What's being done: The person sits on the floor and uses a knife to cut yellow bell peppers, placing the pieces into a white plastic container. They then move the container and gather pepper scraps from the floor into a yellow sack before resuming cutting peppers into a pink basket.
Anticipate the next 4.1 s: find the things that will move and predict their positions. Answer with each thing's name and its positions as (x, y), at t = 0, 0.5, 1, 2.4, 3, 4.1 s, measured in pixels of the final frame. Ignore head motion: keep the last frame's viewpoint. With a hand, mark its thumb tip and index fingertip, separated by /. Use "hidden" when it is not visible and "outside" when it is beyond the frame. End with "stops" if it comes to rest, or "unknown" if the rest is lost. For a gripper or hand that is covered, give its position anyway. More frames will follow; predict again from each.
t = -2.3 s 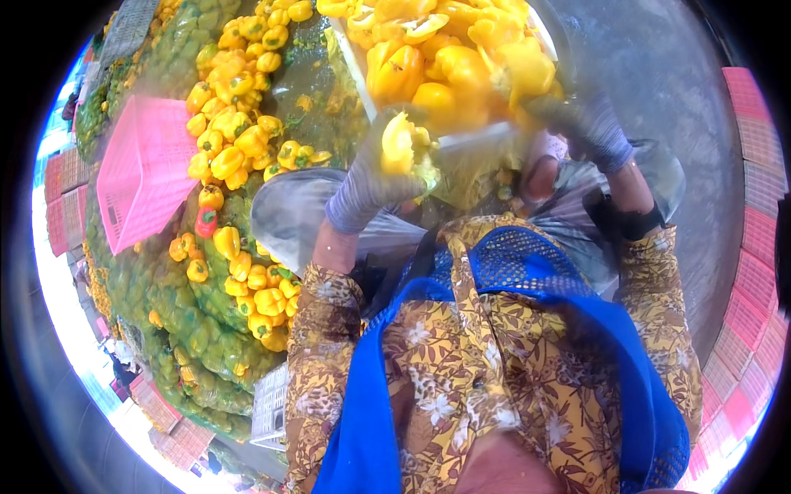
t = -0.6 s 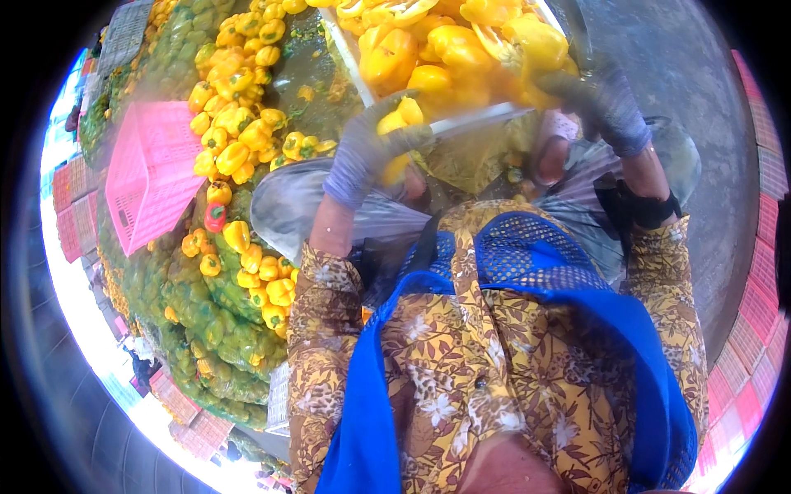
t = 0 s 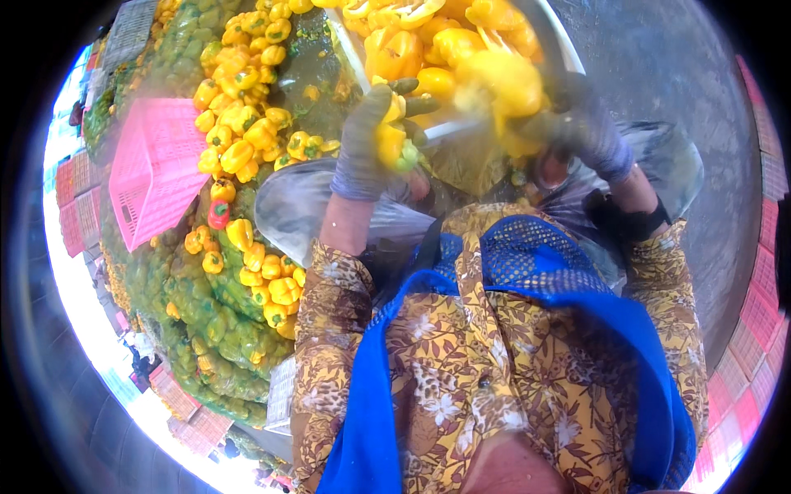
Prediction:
curved knife: (546, 37) (529, 45) (532, 66) (535, 23) (445, 68) outside
small yellow pepper half: (392, 136) (385, 116) (352, 114) hidden hidden hidden
large yellow pepper half: (507, 89) (470, 103) (487, 132) (428, 98) (425, 88) (478, 8)
left hand: (382, 95)/(414, 88) (354, 83)/(386, 75) (315, 78)/(347, 75) (399, 90)/(412, 74) (433, 90)/(422, 68) (490, 26)/outside
right hand: (520, 127)/(505, 89) (487, 132)/(471, 87) (514, 150)/(488, 99) (493, 86)/(490, 58) (449, 130)/(459, 83) outside

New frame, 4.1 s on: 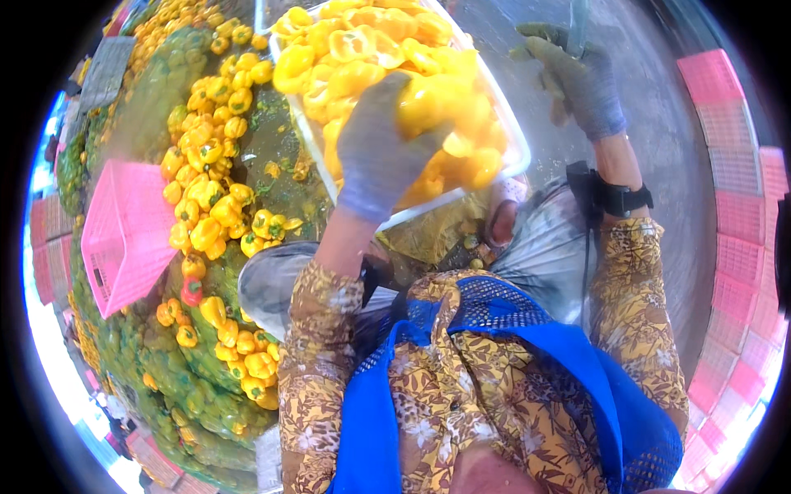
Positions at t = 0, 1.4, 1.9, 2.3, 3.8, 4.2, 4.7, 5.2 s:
curved knife: (577, 27) (370, 8) (291, 66) (251, 157) (397, 135) (478, 93) (531, 57) (389, 181)
round yellow bell pepper: hidden (280, 307) (248, 252) (216, 242) (380, 244) (450, 193) (448, 116) (381, 165)
left hand: (441, 121)/(408, 78) (267, 303)/(259, 296) (256, 252)/(237, 243) (206, 258)/(213, 234) (348, 266)/(376, 212) (311, 200)/(321, 159) (398, 180)/(353, 93) (393, 206)/(350, 120)
right hand: (536, 40)/(526, 32) (407, 67)/(406, 63) (309, 138)/(330, 106) (270, 207)/(282, 183) (401, 249)/(390, 200) (481, 173)/(434, 147) (470, 131)/(444, 130) (407, 197)/(395, 126)

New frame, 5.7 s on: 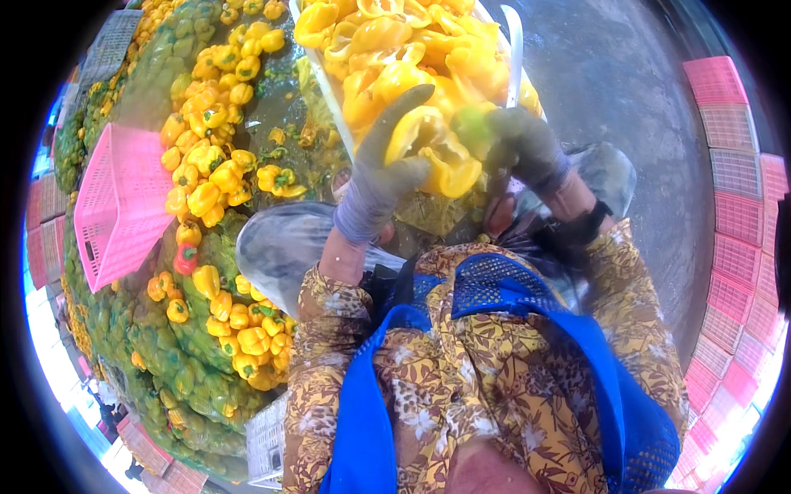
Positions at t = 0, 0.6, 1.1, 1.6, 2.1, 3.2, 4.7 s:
curved knife: (514, 62) (577, 20) (642, 69) (650, 70) (615, 40) (365, 79) (411, 89)
round yellow bell pepper: (433, 153) (463, 110) hidden hidden hidden hidden hidden
long yellow bell pepper: hidden hidden hidden hidden hidden (212, 235) (375, 91)
left hand: (436, 163)/(422, 96) (446, 117)/(462, 62) (517, 70)/(534, 50) (517, 87)/(516, 57) (167, 182)/(162, 155) (219, 256)/(198, 238) (410, 111)/(366, 81)
right hand: (490, 110)/(471, 125) (550, 26)/(533, 17) (613, 70)/(601, 57) (624, 67)/(605, 58) (577, 63)/(558, 50) (349, 150)/(357, 119) (443, 160)/(442, 134)

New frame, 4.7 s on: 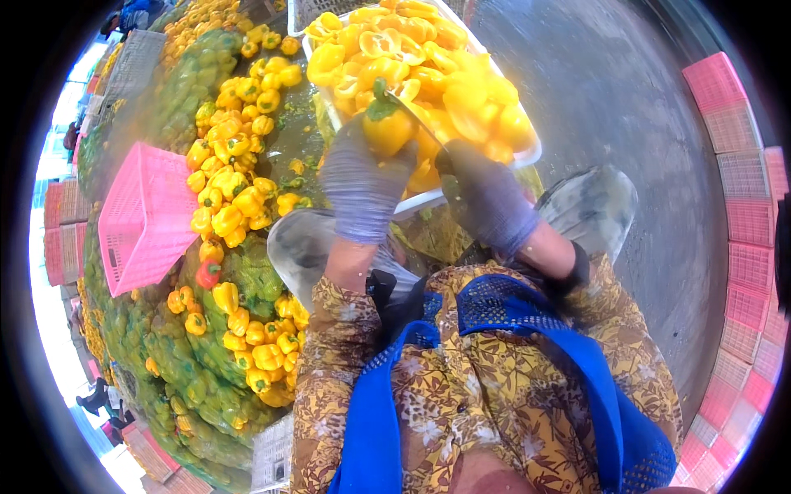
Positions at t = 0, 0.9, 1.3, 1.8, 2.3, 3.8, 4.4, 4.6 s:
curved knife: (420, 123) (356, 107) (379, 154) (465, 103) (380, 60) (451, 129) (555, 81) (588, 69)
long yellow bell pepper: (389, 126) (385, 137) (408, 187) (412, 203) (365, 161) (375, 150) (436, 115) hidden
left hand: (419, 142)/(382, 117) (384, 139)/(386, 99) (409, 186)/(416, 132) (394, 187)/(432, 144) (354, 156)/(359, 98) (378, 157)/(352, 106) (447, 131)/(449, 82) (475, 134)/(495, 91)
right hand: (448, 185)/(447, 162) (420, 124)/(404, 90) (433, 165)/(411, 133) (443, 170)/(441, 159) (388, 111)/(394, 108) (488, 122)/(473, 100) (512, 120)/(513, 103) (560, 82)/(555, 76)

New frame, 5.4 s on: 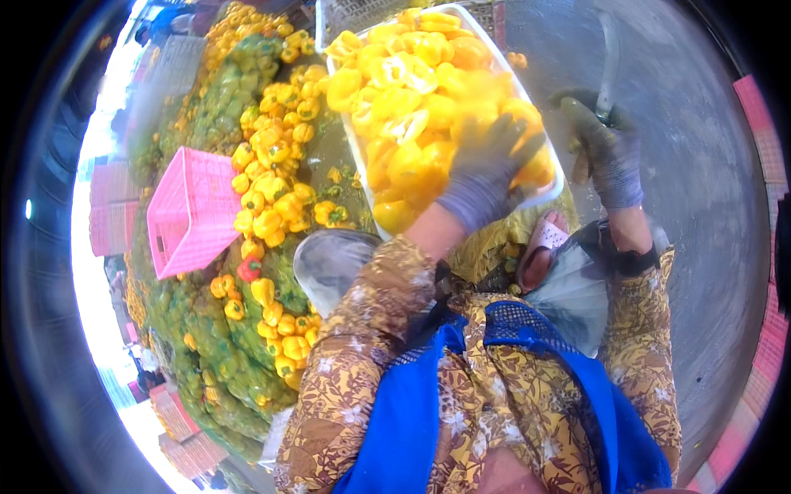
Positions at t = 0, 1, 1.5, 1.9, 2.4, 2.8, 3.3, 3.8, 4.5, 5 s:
curved knife: (608, 74) (462, 76) (401, 100) (350, 125) (291, 162) (349, 202) (361, 111) (389, 78) hidden hidden
large yellow bell pepper: hidden (334, 308) (348, 276) (324, 261) (260, 203) (234, 180) (345, 154) (358, 138) (494, 40) (556, 42)
yellow pepper half: hidden hidden hidden hidden hidden hidden hidden (330, 160) (320, 87) outside
left hand: (528, 185)/(532, 135) (375, 291)/(356, 278) (358, 284)/(338, 270) (341, 269)/(320, 261) (308, 212)/(253, 171) (268, 186)/(240, 156) (356, 167)/(364, 133) (346, 154)/(363, 127) (352, 101)/(321, 65) (422, 9)/outside
right hand: (571, 101)/(563, 97) (473, 133)/(474, 109) (458, 164)/(454, 139) (444, 178)/(437, 153) (330, 216)/(319, 202) (385, 236)/(380, 232) (356, 190)/(378, 154) (383, 143)/(399, 140) (521, 37)/(503, 48) (577, 40)/(555, 43)

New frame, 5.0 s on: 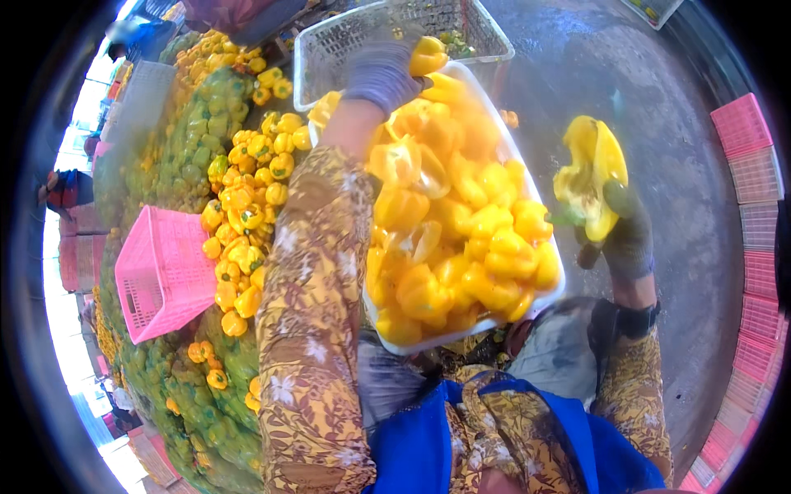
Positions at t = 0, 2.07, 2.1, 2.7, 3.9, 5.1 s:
large yellow bell pepper: (593, 177) (403, 112) (419, 97) (491, 167) (488, 141) hidden
yellow pepper half: (428, 56) hidden hidden (429, 90) (429, 90) hidden
left hand: (425, 79)/(416, 37) (403, 98)/(401, 78) (412, 93)/(407, 71) (496, 166)/(513, 139) (362, 161)/(365, 123) (246, 268)/(247, 246)
right hand: (617, 181)/(583, 160) outside outside (572, 127)/(569, 122) (533, 132)/(536, 125) (488, 107)/(479, 93)

